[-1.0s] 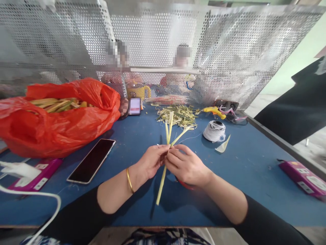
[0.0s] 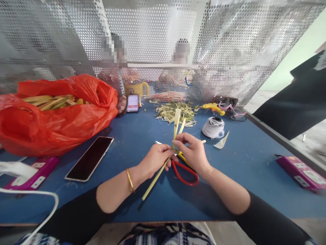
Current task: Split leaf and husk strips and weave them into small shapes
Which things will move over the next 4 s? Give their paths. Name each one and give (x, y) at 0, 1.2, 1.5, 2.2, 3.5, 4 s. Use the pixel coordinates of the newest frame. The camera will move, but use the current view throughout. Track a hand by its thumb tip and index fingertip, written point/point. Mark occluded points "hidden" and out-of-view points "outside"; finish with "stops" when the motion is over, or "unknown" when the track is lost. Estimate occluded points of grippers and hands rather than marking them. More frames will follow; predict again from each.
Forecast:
pale green woven leaf strips: (173, 148) (172, 148) (165, 143) (159, 139) (164, 143) (170, 144)
left hand: (177, 151)/(178, 155) (182, 156)/(180, 162) unknown
right hand: (175, 140)/(175, 143) (169, 144)/(171, 149) (174, 149)/(171, 152) (165, 155)/(169, 152) (160, 161)/(157, 161) (177, 139)/(177, 144)

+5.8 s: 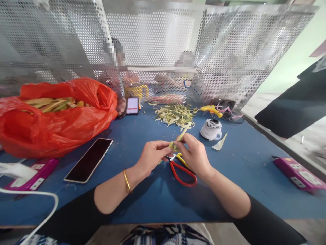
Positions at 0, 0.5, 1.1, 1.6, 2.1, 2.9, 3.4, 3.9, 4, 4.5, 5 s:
pale green woven leaf strips: (173, 146) (167, 143) (162, 139) (164, 140) (167, 142) (169, 141) (171, 145) (178, 155) (177, 156) (182, 167) (171, 145)
left hand: (176, 149)/(176, 145) (172, 143)/(169, 142) (166, 137)/(165, 137) (168, 139)/(166, 139) (173, 143)/(169, 143) (172, 143)/(170, 142) (175, 151)/(175, 148) (180, 161)/(181, 159) (181, 161)/(181, 160) (184, 175)/(186, 179) (175, 147)/(174, 152)
right hand: (177, 141)/(176, 146) (176, 140)/(179, 143) (169, 145)/(167, 152) (179, 138)/(177, 139) (178, 140)/(175, 148) (174, 145)/(177, 156) (174, 145)/(176, 155) (173, 147)/(176, 153) (172, 148)/(176, 153) (182, 131)/(185, 137) (186, 132)/(184, 134)

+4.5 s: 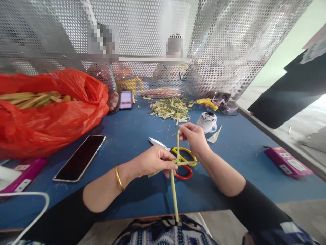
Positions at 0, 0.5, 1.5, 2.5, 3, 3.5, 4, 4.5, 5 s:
pale green woven leaf strips: (177, 161) (166, 139) (173, 153) (157, 131) (156, 132) (158, 135) (157, 133) (166, 142) (168, 147)
left hand: (179, 168)/(181, 173) (170, 141)/(169, 147) (177, 157)/(176, 160) (160, 133)/(161, 133) (159, 132)/(159, 133) (166, 134)/(162, 137) (162, 131)/(161, 135) (170, 138)/(166, 147) (170, 145)/(170, 152)
right hand: (177, 125)/(181, 131) (181, 125)/(179, 127) (173, 129)/(174, 136) (154, 149)/(162, 159) (154, 160)/(162, 171) (166, 138)/(167, 144) (169, 140)/(168, 147) (169, 132)/(170, 139) (170, 131)/(177, 142)

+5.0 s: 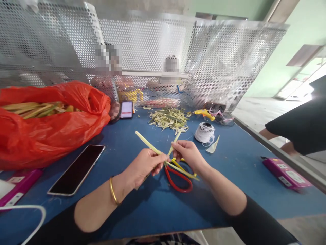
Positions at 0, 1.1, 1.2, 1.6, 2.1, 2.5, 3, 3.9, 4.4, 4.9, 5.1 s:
pale green woven leaf strips: (168, 158) (161, 147) (164, 151) (159, 139) (156, 139) (155, 139) (156, 143) (163, 153) (164, 154) (159, 145) (157, 143)
left hand: (170, 155)/(169, 163) (164, 142)/(167, 150) (167, 147)/(169, 153) (164, 141)/(165, 140) (161, 142)/(161, 138) (158, 141)/(159, 137) (162, 142)/(159, 147) (169, 153)/(165, 159) (172, 157)/(165, 167) (162, 141)/(164, 149) (161, 141)/(160, 143)
right hand: (170, 141)/(176, 153) (169, 132)/(171, 141) (164, 138)/(168, 146) (169, 135)/(169, 142) (157, 150)/(161, 157) (160, 147)/(166, 157) (161, 150)/(167, 159) (166, 137)/(171, 147) (160, 147)/(163, 151) (169, 134)/(167, 138) (164, 144)/(165, 148)

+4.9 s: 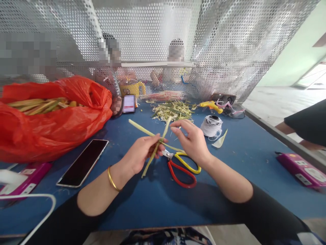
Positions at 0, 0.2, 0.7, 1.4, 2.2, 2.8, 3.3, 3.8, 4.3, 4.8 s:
pale green woven leaf strips: (161, 140) (159, 138) (159, 137) (166, 129) (160, 142) (170, 161) (157, 142) (159, 140) stops
left hand: (164, 136)/(167, 144) (163, 136)/(162, 138) (162, 135)/(163, 138) (154, 129)/(160, 127) (162, 139)/(167, 142) (178, 155)/(178, 165) (157, 136)/(163, 141) (159, 139)/(165, 138) (166, 143)/(166, 144) (163, 140)/(166, 139)
right hand: (171, 129)/(169, 132) (166, 139)/(167, 143) (168, 141)/(167, 146) (173, 129)/(171, 133) (170, 136)/(169, 139) (158, 146)/(163, 150) (166, 143)/(165, 147) (164, 143)/(163, 147) (154, 159)/(153, 161) (165, 136)/(166, 143)

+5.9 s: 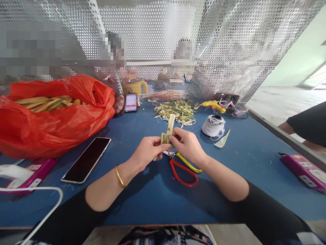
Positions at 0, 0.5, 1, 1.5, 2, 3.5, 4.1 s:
pale green woven leaf strips: (166, 139) (158, 134) (160, 135) (164, 137) (167, 140) (165, 138) (164, 138)
left hand: (172, 144)/(172, 146) (165, 134)/(164, 136) (165, 135)/(163, 137) (166, 138)/(165, 139) (167, 145)/(170, 145) (172, 144)/(168, 150) (172, 145)/(168, 146)
right hand: (171, 137)/(174, 142) (166, 142)/(168, 148) (173, 128)/(170, 131) (172, 141)/(171, 150) (170, 139)/(172, 146) (169, 135)/(171, 137) (157, 156)/(160, 159)

